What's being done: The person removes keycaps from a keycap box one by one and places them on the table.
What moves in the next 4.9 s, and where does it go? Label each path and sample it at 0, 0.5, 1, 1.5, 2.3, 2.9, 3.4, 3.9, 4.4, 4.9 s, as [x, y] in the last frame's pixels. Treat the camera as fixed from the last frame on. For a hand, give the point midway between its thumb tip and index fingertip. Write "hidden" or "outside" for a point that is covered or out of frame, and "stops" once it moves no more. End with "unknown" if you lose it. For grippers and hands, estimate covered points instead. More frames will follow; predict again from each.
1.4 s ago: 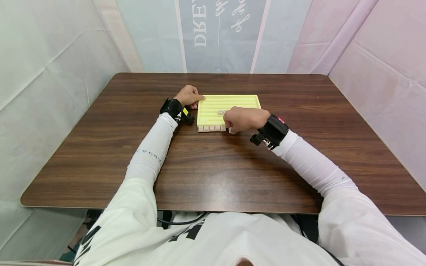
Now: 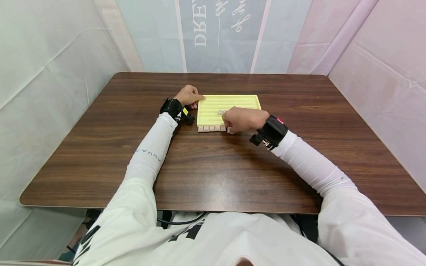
right hand: [234, 131] [232, 130] [231, 128] [230, 125] [229, 118] [233, 109] [235, 104] [232, 103] [230, 107] [230, 111]

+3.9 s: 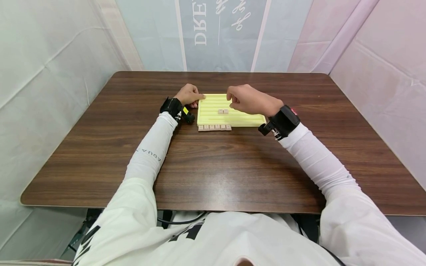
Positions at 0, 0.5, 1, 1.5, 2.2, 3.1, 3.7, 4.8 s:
right hand: [232, 103] [231, 107] [230, 110] [229, 111] [228, 110] [226, 112] [225, 110] [228, 113]

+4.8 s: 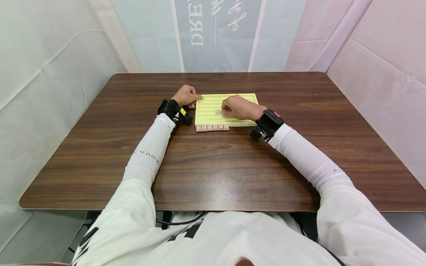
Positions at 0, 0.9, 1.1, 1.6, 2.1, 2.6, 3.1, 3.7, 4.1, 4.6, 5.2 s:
beige keycap: [224, 112] [223, 112] [223, 112] [223, 112] [223, 112] [224, 111] [228, 110] [232, 110] stops
right hand: [225, 113] [225, 112] [225, 113] [229, 112] [226, 111] [227, 109] [231, 108] [235, 109] stops

